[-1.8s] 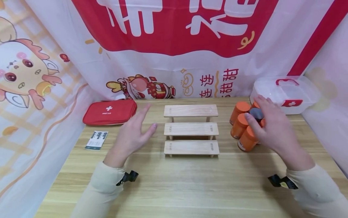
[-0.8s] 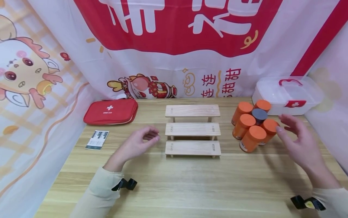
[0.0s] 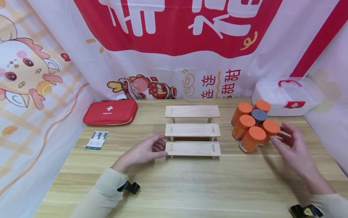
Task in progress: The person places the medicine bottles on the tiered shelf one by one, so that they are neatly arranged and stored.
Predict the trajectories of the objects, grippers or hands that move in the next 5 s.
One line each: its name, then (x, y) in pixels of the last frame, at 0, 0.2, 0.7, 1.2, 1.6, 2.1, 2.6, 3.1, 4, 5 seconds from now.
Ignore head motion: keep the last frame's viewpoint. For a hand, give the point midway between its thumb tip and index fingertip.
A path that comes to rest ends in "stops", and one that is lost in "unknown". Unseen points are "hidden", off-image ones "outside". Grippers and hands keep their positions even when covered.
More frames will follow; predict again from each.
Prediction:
orange medicine bottle: (269, 131) (269, 131) (269, 131) (269, 131) (268, 131) (271, 130) (280, 126) (283, 120) (263, 110) (214, 109)
right hand: (274, 129) (271, 128) (266, 129) (267, 129) (268, 129) (271, 128) (283, 121) (289, 112) (269, 105) (218, 104)

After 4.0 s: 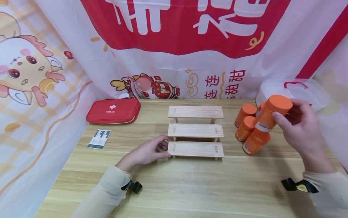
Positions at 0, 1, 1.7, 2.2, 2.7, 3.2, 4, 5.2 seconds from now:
orange medicine bottle: (272, 113) (223, 111) (202, 106) (195, 102) (186, 100) (184, 99) stops
right hand: (275, 107) (223, 105) (202, 101) (195, 98) (186, 95) (183, 94) (181, 94) (202, 99)

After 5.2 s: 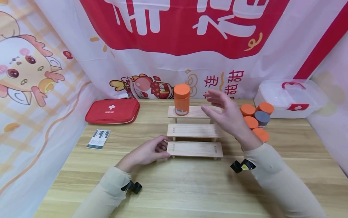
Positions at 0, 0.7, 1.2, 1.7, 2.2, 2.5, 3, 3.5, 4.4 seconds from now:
right hand: (202, 100) (217, 102) (229, 108) (247, 115) (257, 125) (261, 128) (262, 133) (257, 138) (257, 139)

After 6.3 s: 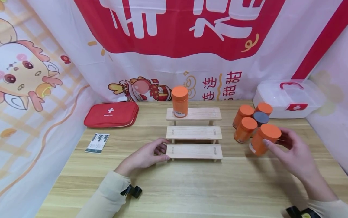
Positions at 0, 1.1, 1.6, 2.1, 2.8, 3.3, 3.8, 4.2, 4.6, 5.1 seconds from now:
orange medicine bottle: (264, 139) (252, 121) (240, 114) (227, 107) (211, 102) (208, 102) stops
right hand: (266, 135) (253, 117) (239, 109) (227, 101) (210, 96) (207, 96) (207, 95) (206, 96) (206, 95) (209, 96)

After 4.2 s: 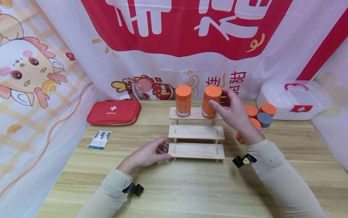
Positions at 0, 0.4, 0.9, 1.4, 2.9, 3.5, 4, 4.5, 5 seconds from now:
right hand: (210, 95) (210, 95) (213, 96) (227, 102) (268, 119) (262, 121) (261, 121) (262, 122) (263, 124)

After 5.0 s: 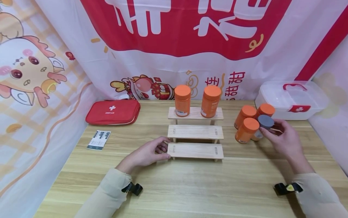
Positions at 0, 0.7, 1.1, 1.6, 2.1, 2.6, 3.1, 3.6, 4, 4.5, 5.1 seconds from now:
gray-capped medicine bottle: (263, 127) (271, 126) (277, 123) (273, 117) (252, 114) (230, 115) (211, 119) (194, 122) (187, 121) (183, 121) (182, 121)
right hand: (261, 123) (272, 124) (279, 120) (276, 114) (256, 110) (232, 112) (212, 115) (195, 119) (188, 117) (182, 117) (181, 117)

